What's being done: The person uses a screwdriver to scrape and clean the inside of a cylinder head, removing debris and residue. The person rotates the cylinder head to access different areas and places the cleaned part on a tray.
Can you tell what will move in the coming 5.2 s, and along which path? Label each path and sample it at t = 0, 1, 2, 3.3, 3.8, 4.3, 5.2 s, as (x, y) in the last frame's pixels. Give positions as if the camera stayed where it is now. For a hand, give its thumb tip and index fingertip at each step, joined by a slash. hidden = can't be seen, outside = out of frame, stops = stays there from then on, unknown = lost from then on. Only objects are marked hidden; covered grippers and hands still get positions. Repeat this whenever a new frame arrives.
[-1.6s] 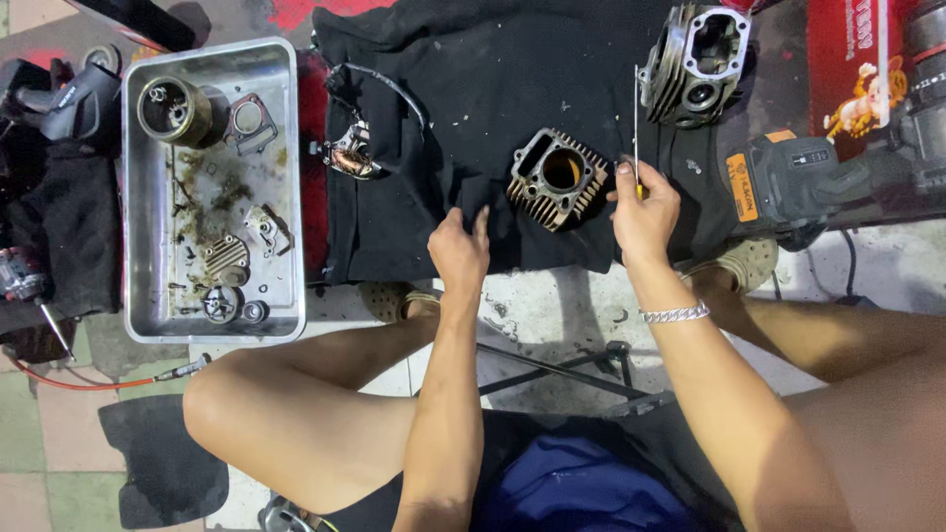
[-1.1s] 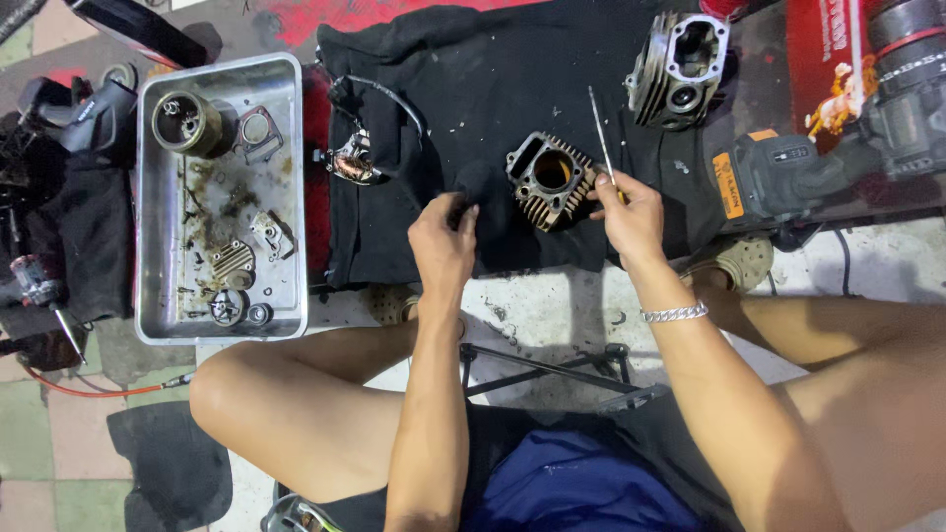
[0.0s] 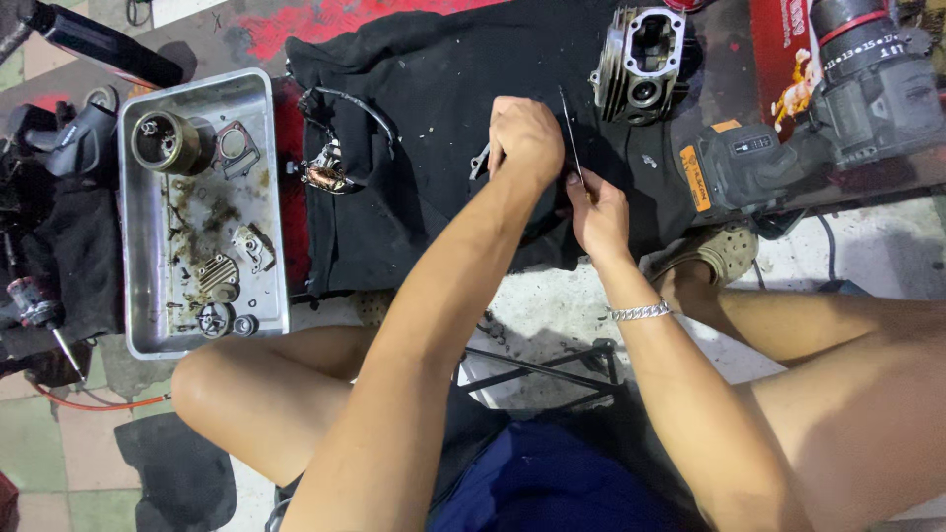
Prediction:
screwdriver with yellow and blue handle: (578, 170) (579, 172) (577, 172) (578, 177) (586, 179) (580, 185) (587, 187)
small black rag: (544, 177) (510, 178) (530, 173) (523, 167) (388, 180) (512, 151) (418, 176)
left hand: (534, 137)/(522, 137) (491, 196)/(465, 135) (545, 185)/(524, 141) (536, 188)/(494, 138) (412, 175)/(373, 161) (491, 154)/(504, 131) (410, 169)/(414, 154)

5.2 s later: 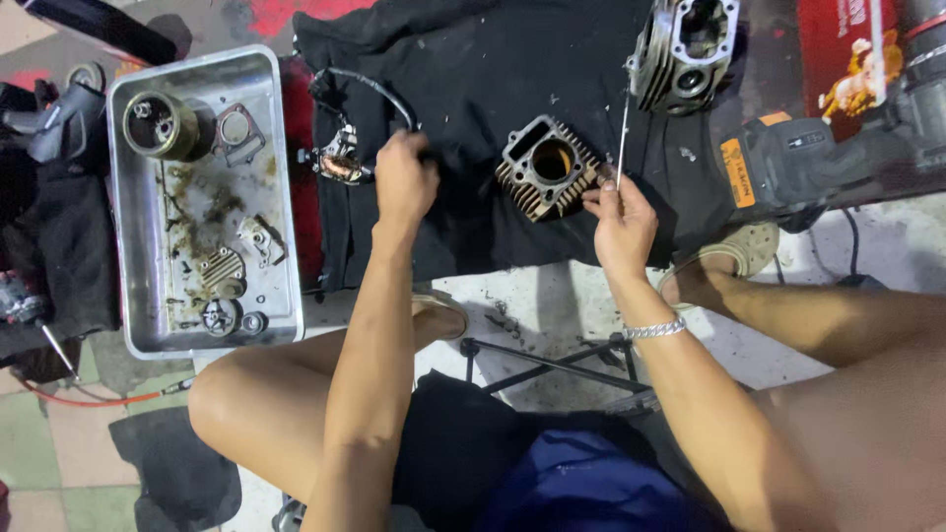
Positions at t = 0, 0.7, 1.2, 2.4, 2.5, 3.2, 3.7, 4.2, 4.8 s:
finned engine cylinder block: (547, 168) (549, 165) (536, 166) stops
screwdriver with yellow and blue handle: (618, 180) (624, 180) (600, 218) (579, 221) (580, 217) (578, 210) (583, 205) (584, 181) (583, 215)
left hand: (425, 160)/(430, 144) (536, 223)/(496, 155) (505, 218)/(493, 134) (513, 213)/(496, 133) (513, 213)/(494, 131) (519, 209)/(488, 136) (526, 209)/(487, 140) stops
right hand: (606, 184)/(598, 172) (613, 181)/(602, 170) (603, 229)/(605, 212) (583, 250)/(580, 223) (584, 246)/(580, 219) (584, 255)/(579, 216) (588, 234)/(582, 201) (589, 224)/(583, 194) (588, 241)/(580, 215)

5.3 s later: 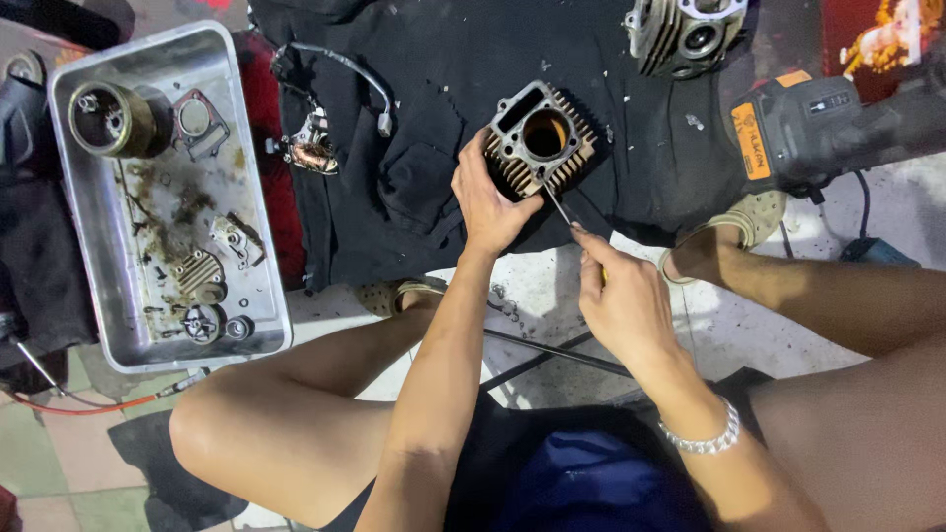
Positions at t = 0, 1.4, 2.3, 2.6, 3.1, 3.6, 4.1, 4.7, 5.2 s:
screwdriver with yellow and blue handle: (573, 228) (580, 241) (570, 234) (572, 230) (574, 229) (545, 205) (558, 197) (550, 198) (548, 198)
right hand: (585, 254)/(573, 226) (593, 268)/(586, 242) (581, 261)/(572, 232) (582, 258)/(574, 230) (583, 254)/(576, 229) (558, 228)/(553, 204) (573, 219)/(567, 200) (562, 223)/(556, 200) (560, 227)/(552, 200)

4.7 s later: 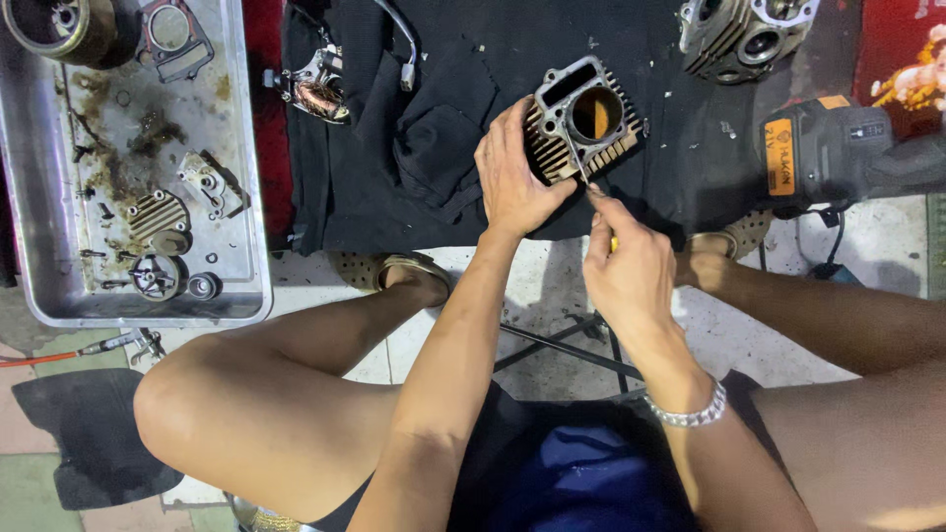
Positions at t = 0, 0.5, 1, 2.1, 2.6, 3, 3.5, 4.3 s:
finned engine cylinder block: (585, 120) (582, 116) (581, 117) (576, 107) (562, 137) (578, 139) stops
screwdriver with yellow and blue handle: (590, 186) (589, 186) (586, 186) (580, 174) (612, 224) (580, 220) (621, 190) (633, 183)
left hand: (569, 181)/(527, 97) (569, 179)/(524, 95) (572, 174)/(523, 96) (573, 161)/(512, 95) (596, 187)/(514, 170) (603, 192)/(524, 162) (635, 197)/(622, 171) (691, 177)/(673, 177)
right hand: (600, 215)/(594, 190) (598, 218)/(591, 189) (597, 214)/(589, 186) (588, 197)/(581, 171) (621, 263)/(622, 229) (592, 243)/(583, 214) (626, 179)/(634, 173) (749, 100)/(801, 7)

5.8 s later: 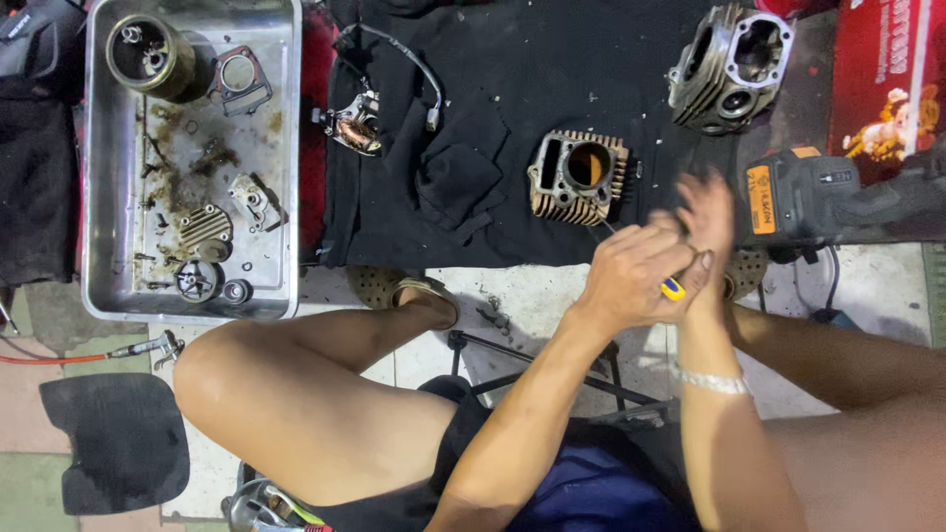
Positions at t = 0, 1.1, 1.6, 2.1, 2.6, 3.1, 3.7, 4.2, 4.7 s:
screwdriver with yellow and blue handle: (633, 250) (636, 250) (628, 238) (628, 235) (633, 235) (626, 233) (623, 239) (620, 244) (614, 244)
left hand: (706, 261)/(679, 271) (706, 248)/(671, 265) (698, 239)/(664, 257) (700, 239)/(666, 252) (704, 239)/(669, 254) (696, 234)/(658, 249) (687, 236)/(655, 248) (690, 247)/(658, 258) (684, 245)/(651, 258)
right hand: (715, 179)/(709, 157) (781, 229)/(860, 164) (759, 218)/(828, 155) (761, 211)/(826, 147) (767, 212)/(830, 149) (766, 211)/(830, 163) (750, 222)/(801, 178) (774, 219)/(821, 164) (753, 238)/(814, 184)

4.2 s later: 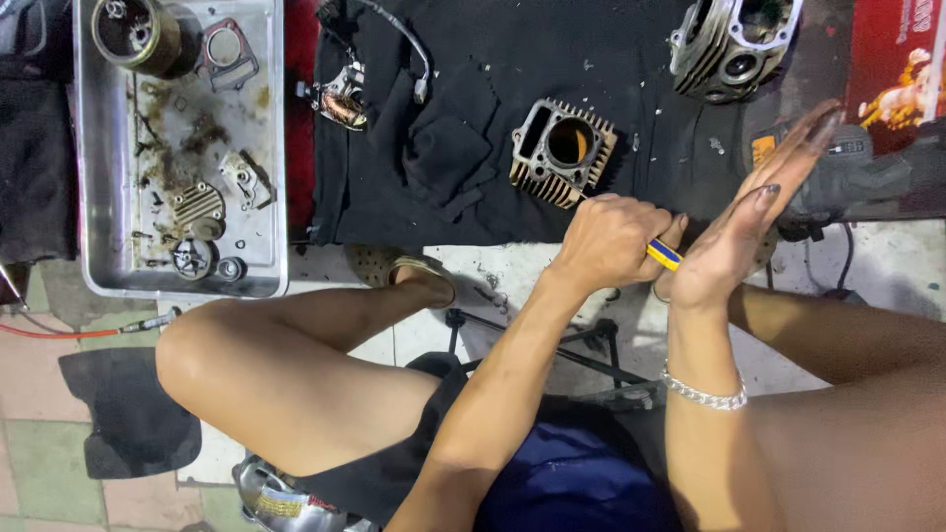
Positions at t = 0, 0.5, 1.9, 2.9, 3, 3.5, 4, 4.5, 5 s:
screwdriver with yellow and blue handle: (613, 223) (607, 223) (597, 221) (597, 214) (593, 209) (583, 210) (581, 202) (578, 209) (563, 201)
left hand: (684, 225)/(652, 237) (678, 223)/(645, 237) (662, 219)/(629, 234) (657, 213)/(632, 223) (654, 208)/(628, 221) (646, 192)/(619, 209) (643, 187)/(616, 207) (636, 197)/(607, 218) (620, 195)/(601, 209)
right hand: (767, 193)/(819, 135) (746, 213)/(812, 156) (731, 215)/(814, 162) (685, 223)/(762, 155) (686, 227)/(763, 161) (671, 193)/(756, 125) (725, 217)/(836, 139) (604, 193)/(631, 138) (605, 194)/(676, 123)

